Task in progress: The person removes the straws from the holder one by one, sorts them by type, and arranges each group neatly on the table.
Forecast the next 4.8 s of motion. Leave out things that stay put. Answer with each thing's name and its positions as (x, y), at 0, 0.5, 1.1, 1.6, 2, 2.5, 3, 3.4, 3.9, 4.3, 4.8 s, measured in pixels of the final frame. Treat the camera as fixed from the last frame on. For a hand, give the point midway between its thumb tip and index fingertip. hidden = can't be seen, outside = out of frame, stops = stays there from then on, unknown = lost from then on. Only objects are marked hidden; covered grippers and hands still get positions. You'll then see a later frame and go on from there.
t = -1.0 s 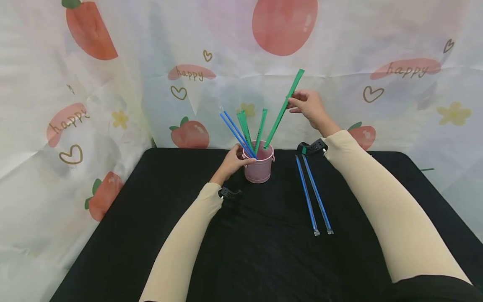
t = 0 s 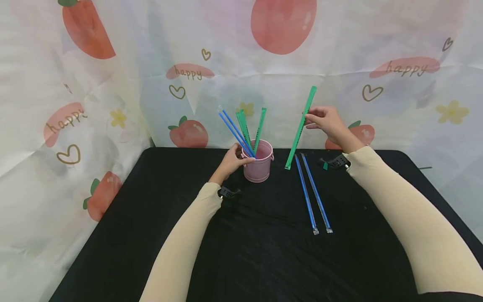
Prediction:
green wrapped straw: (301, 128) (318, 135) (332, 145) (345, 158) (355, 168) (361, 177) (366, 183) (367, 186) (370, 187) (371, 189) (370, 192)
right hand: (311, 116) (327, 121) (341, 130) (352, 141) (358, 150) (361, 158) (366, 165) (367, 168) (371, 168) (371, 171) (370, 174)

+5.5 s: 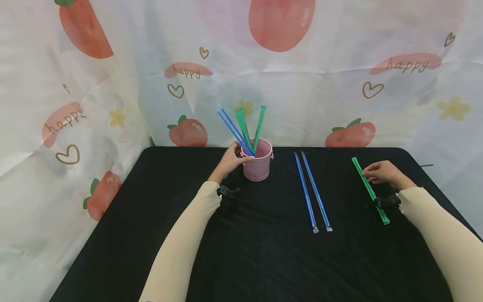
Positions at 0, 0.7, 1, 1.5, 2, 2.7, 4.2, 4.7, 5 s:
right hand: (370, 174) (372, 173) (374, 174) (378, 169) (375, 156) (354, 139) (304, 128) (287, 129) (272, 130)

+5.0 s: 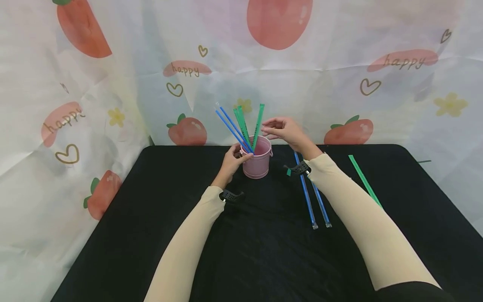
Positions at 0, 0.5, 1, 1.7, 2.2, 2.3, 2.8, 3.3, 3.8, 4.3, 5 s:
blue wrapped straw: (238, 132) (238, 132) (238, 132) (235, 133) (237, 133) (238, 130) (244, 122) (251, 112) (259, 104) (275, 98) (295, 118)
right hand: (272, 128) (255, 131) (249, 136) (246, 142) (249, 139) (250, 137) (254, 126) (258, 113) (266, 106) (281, 99) (301, 114)

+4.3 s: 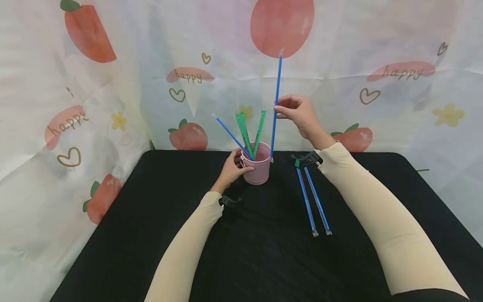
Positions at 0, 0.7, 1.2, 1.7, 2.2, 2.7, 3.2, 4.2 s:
blue wrapped straw: (276, 106) (296, 125) (310, 141) (308, 160) (304, 173) (300, 180) (298, 185) (296, 192)
right hand: (283, 106) (302, 121) (315, 134) (314, 151) (310, 163) (306, 169) (303, 174) (302, 180)

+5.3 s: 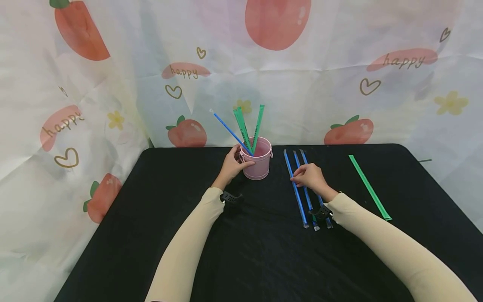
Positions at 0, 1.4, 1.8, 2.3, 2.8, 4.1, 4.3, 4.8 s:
right hand: (301, 178) (303, 175) (305, 167) (308, 156) (307, 145) (280, 127) (273, 126) (257, 129)

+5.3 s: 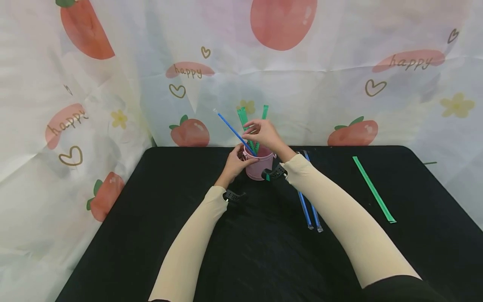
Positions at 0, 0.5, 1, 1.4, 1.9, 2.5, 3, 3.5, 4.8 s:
blue wrapped straw: (236, 134) (236, 134) (236, 137) (238, 137) (242, 131) (246, 123) (251, 119) (257, 113) (281, 97)
right hand: (252, 132) (248, 135) (245, 139) (246, 138) (249, 132) (253, 123) (256, 116) (262, 106) (287, 88)

